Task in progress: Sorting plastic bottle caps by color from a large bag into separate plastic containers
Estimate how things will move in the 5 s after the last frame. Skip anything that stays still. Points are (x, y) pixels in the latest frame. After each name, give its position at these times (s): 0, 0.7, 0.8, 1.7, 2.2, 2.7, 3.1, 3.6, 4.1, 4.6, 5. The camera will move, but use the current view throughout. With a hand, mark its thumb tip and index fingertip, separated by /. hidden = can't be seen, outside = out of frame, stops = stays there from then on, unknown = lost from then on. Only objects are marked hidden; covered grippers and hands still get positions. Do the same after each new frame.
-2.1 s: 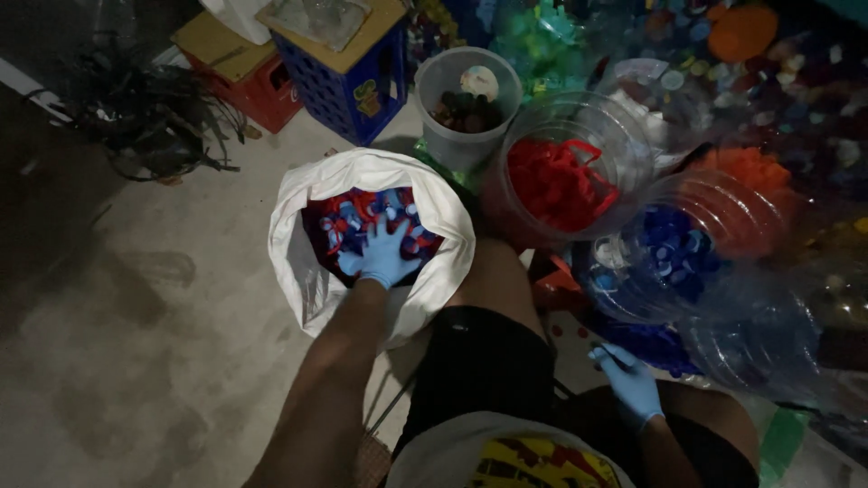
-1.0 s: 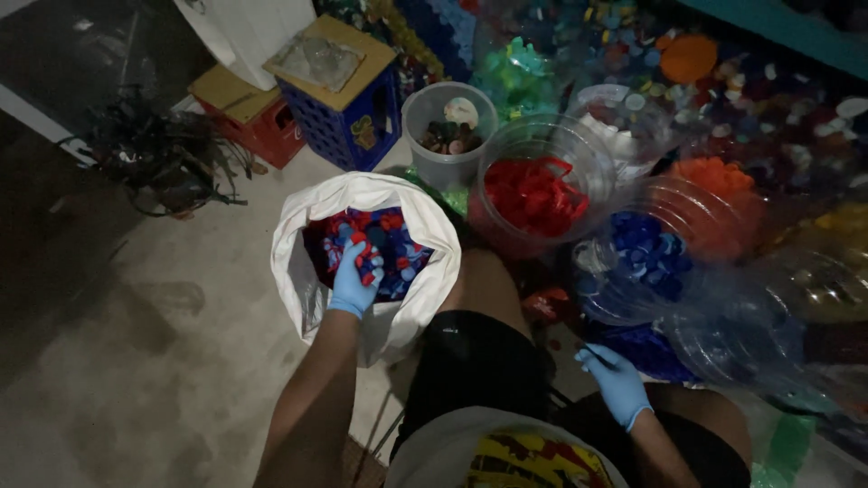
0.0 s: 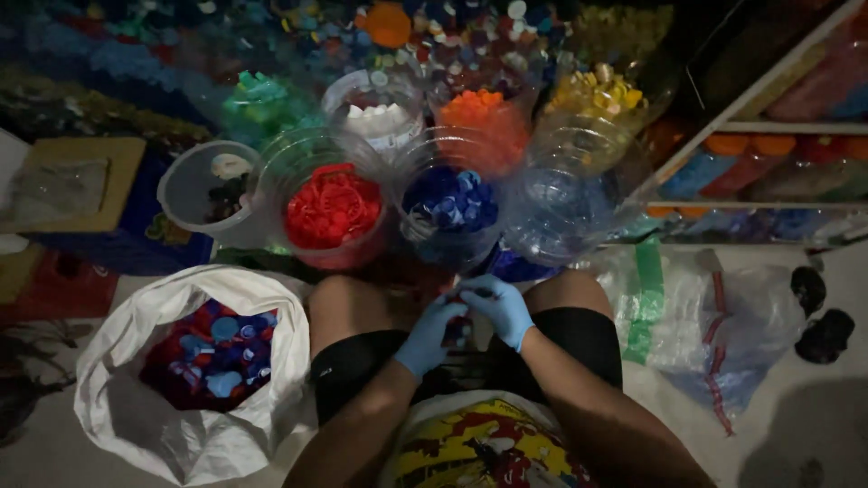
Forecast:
red bottle cap: hidden (462, 293) (462, 291) (432, 266) hidden hidden hidden hidden hidden hidden hidden
red bottle cap: hidden hidden hidden hidden hidden hidden hidden hidden (467, 293) (479, 281) (462, 275)
left hand: (465, 304)/(466, 298) (467, 301)/(464, 293) (467, 300)/(464, 292) (461, 299)/(467, 292) (465, 293)/(459, 282) (457, 317)/(466, 307) (462, 292)/(466, 294) (457, 291)/(462, 282) (464, 293)/(473, 286) (461, 291)/(469, 281) (453, 290)/(463, 281)
right hand: (458, 298)/(460, 288) (468, 292)/(463, 281) (470, 291)/(465, 281) (436, 273)/(431, 261) (311, 178)/(316, 163) (313, 170)/(308, 154) (426, 262)/(420, 247) (473, 293)/(470, 284) (467, 295)/(468, 282) (481, 286)/(481, 277) (458, 288)/(460, 270)

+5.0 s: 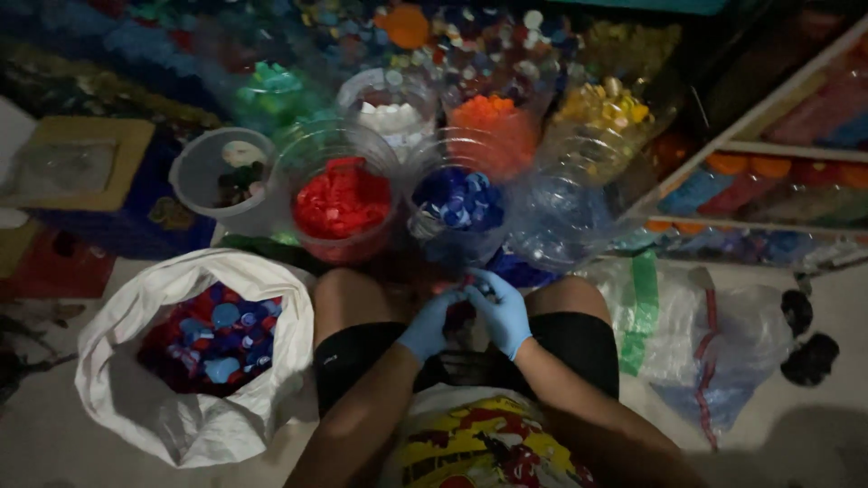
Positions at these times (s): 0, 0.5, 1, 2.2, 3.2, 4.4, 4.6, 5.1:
red bottle cap: (469, 279) (359, 196) hidden hidden hidden hidden hidden hidden
left hand: (459, 294)/(469, 286) (465, 293)/(470, 300) (457, 336)/(467, 304) (474, 292)/(475, 294) (468, 290)/(470, 290) (470, 303)/(476, 291) (472, 292)/(477, 292) (457, 283)/(462, 287)
right hand: (465, 293)/(467, 275) (362, 210)/(363, 191) (317, 170)/(330, 157) (474, 313)/(477, 289) (478, 290)/(479, 275) (334, 170)/(342, 144) (339, 176)/(344, 152) (459, 307)/(458, 293)

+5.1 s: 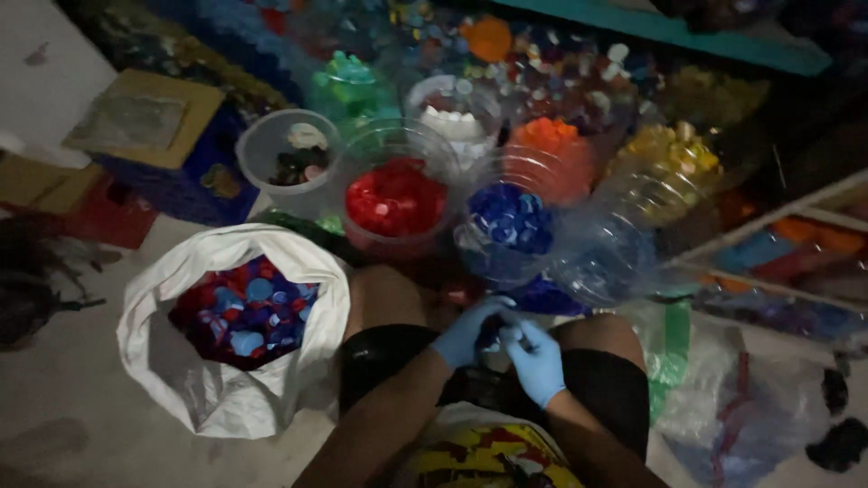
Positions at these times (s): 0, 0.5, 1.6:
right hand: (504, 328)/(504, 314) (505, 321)/(509, 302) (521, 318)/(521, 298)

